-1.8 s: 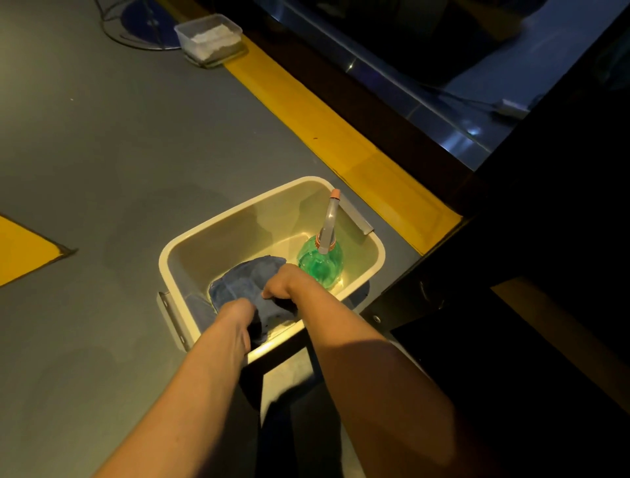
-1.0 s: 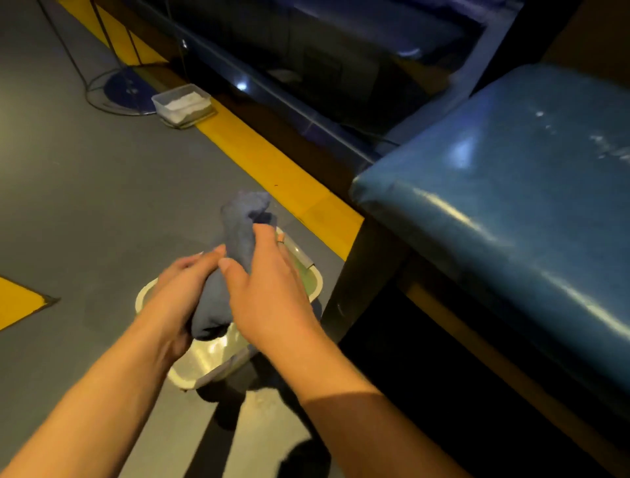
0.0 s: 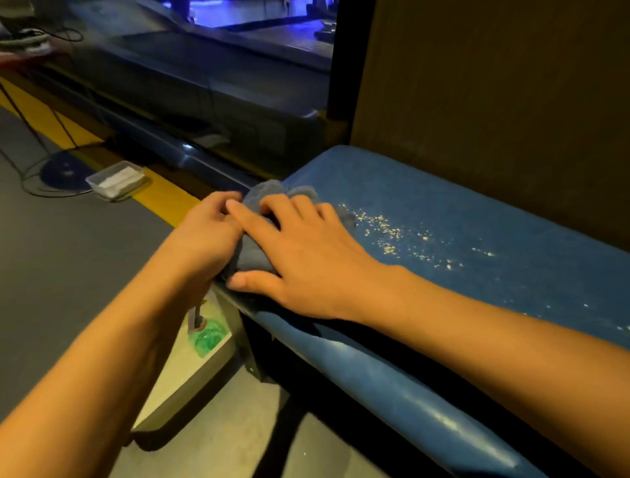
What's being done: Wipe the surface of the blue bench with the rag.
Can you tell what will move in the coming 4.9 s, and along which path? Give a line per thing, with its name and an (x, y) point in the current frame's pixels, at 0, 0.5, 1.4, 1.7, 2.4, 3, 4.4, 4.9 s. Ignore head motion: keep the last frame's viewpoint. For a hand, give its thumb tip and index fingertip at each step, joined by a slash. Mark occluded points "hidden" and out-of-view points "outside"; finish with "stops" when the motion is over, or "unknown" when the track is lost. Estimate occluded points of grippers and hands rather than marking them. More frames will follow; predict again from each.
blue-gray cleaning rag: (271, 225) (283, 193) (363, 189) (344, 228) (453, 187) (392, 271) (519, 321) (612, 416)
left hand: (251, 208)/(253, 191) (258, 211)/(252, 182) (286, 215)/(266, 194) (349, 280)/(324, 220) (372, 335)/(358, 303) (371, 355)/(335, 323) (423, 354)/(377, 316) (553, 381)/(487, 353)
right hand: (229, 274)/(231, 192) (259, 221)/(260, 188) (307, 207)/(311, 186) (297, 282)/(274, 238) (410, 190)/(429, 187) (358, 320)/(356, 288) (478, 368)/(475, 334) (569, 471)/(556, 410)

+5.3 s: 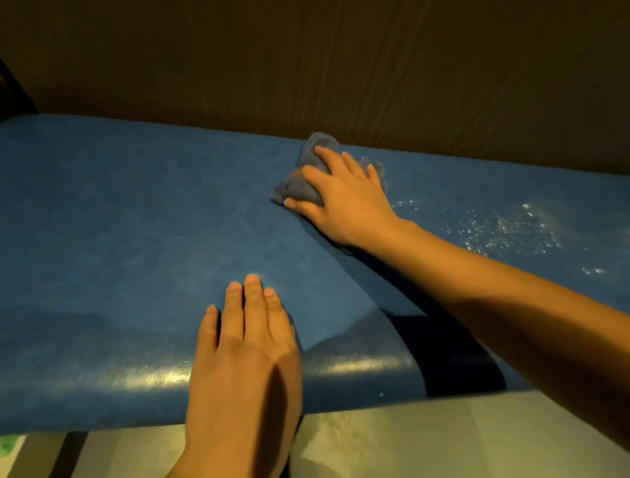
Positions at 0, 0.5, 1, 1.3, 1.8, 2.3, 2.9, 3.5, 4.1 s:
blue-gray cleaning rag: (317, 177) (342, 185) (383, 279) (411, 240) (412, 157) (430, 208) (498, 307) (461, 172) (518, 236)
left hand: (264, 343)/(252, 308) (266, 343)/(241, 314) (286, 344)/(272, 288) (409, 329)/(377, 277) (401, 337)/(383, 299) (413, 332)/(377, 311) (461, 320)/(443, 265) (451, 323)/(428, 291) (459, 321)/(425, 291)
right hand: (286, 200)/(296, 180) (307, 208)/(318, 190) (367, 336)/(357, 302) (394, 284)/(372, 253) (384, 159)/(389, 151) (407, 231)/(401, 209) (495, 357)/(476, 324) (436, 181)/(437, 168) (500, 255)/(489, 240)

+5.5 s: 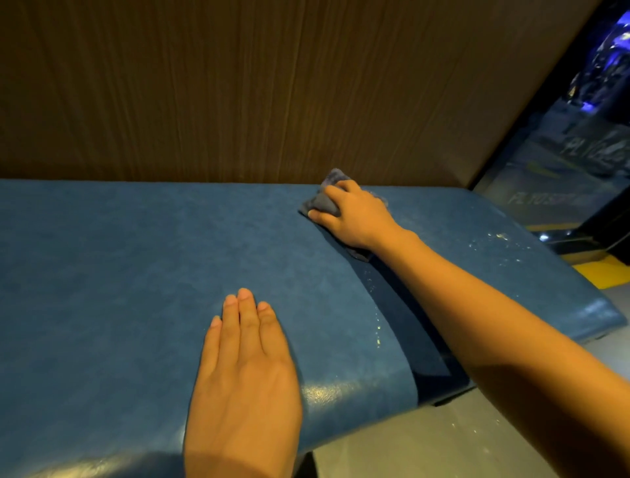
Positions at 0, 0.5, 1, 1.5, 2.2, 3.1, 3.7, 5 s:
blue-gray cleaning rag: (335, 203) (344, 292) (389, 306) (371, 243) (402, 213) (505, 284) (437, 215) (494, 229)
left hand: (258, 358)/(243, 327) (259, 355)/(244, 328) (319, 350)/(300, 313) (321, 339)/(309, 300) (360, 293)/(350, 254) (423, 295)/(420, 250) (463, 281)/(453, 240) (483, 279)/(443, 254)
right hand: (309, 211)/(320, 199) (315, 324)/(324, 306) (365, 343)/(360, 309) (339, 259)/(348, 244) (373, 218)/(385, 217) (481, 294)/(473, 282) (416, 221)/(415, 212) (480, 237)/(465, 235)

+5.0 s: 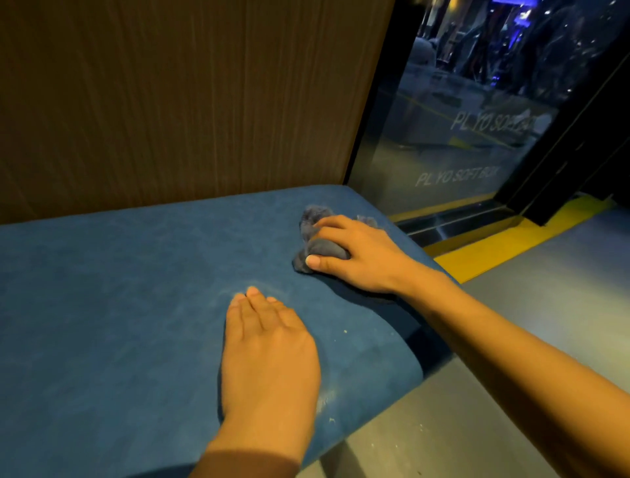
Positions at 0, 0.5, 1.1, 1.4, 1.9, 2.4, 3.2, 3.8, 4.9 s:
blue-gray cleaning rag: (329, 241) (344, 319) (425, 267) (368, 210) (437, 252) (480, 297) (433, 316) (358, 311) (344, 398)
left hand: (277, 331)/(257, 290) (264, 317)/(265, 258) (368, 363)/(322, 351) (370, 346)/(323, 335) (363, 349)/(325, 332) (365, 359)/(325, 348) (350, 357)/(325, 352) (290, 346)/(266, 292) unknown
right hand: (304, 258)/(304, 251) (307, 372)/(316, 342) (401, 278)/(402, 268) (342, 216)/(350, 208) (417, 240)/(409, 235) (457, 273)/(452, 271) (382, 325)/(405, 306) (318, 344)/(327, 327) (306, 383)/(342, 357)

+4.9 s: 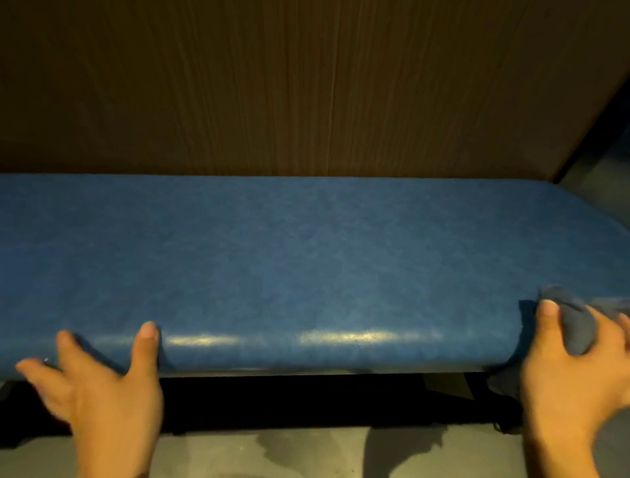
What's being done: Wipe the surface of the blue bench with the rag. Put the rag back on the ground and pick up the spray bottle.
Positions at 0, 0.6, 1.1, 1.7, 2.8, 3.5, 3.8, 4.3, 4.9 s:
blue-gray cleaning rag: (573, 325) (305, 345) (90, 349) outside outside outside outside outside outside
left hand: (154, 322)/(88, 322) (47, 340)/(53, 348) outside outside outside outside outside outside outside
right hand: (548, 296)/(567, 304) (271, 331)/(314, 313) (59, 343)/(97, 316) outside outside outside outside outside/(46, 456) outside

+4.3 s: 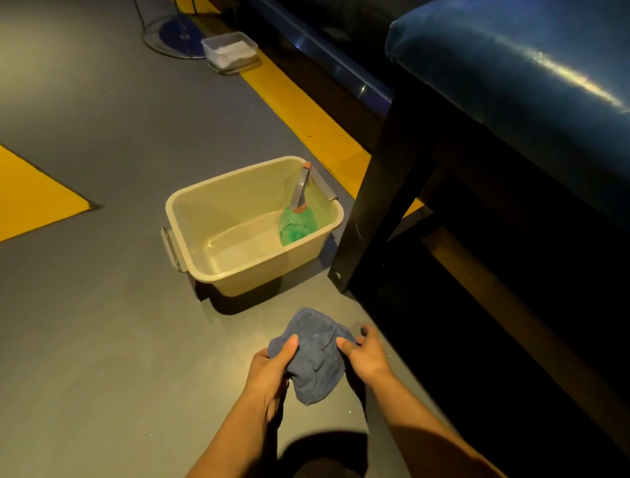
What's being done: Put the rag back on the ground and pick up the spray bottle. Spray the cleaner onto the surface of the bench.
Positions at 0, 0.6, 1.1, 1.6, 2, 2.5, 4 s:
left hand: (299, 339)/(303, 350) (313, 351)/(291, 356) (293, 347)/(288, 324) (305, 286)/(313, 295) (260, 216)/(271, 216) (256, 205)/(267, 232) unknown
right hand: (336, 342)/(360, 327) (344, 364)/(345, 360) (339, 336)/(348, 338) (316, 231)/(310, 218) (277, 178)/(306, 161) (303, 167)/(307, 144) unknown

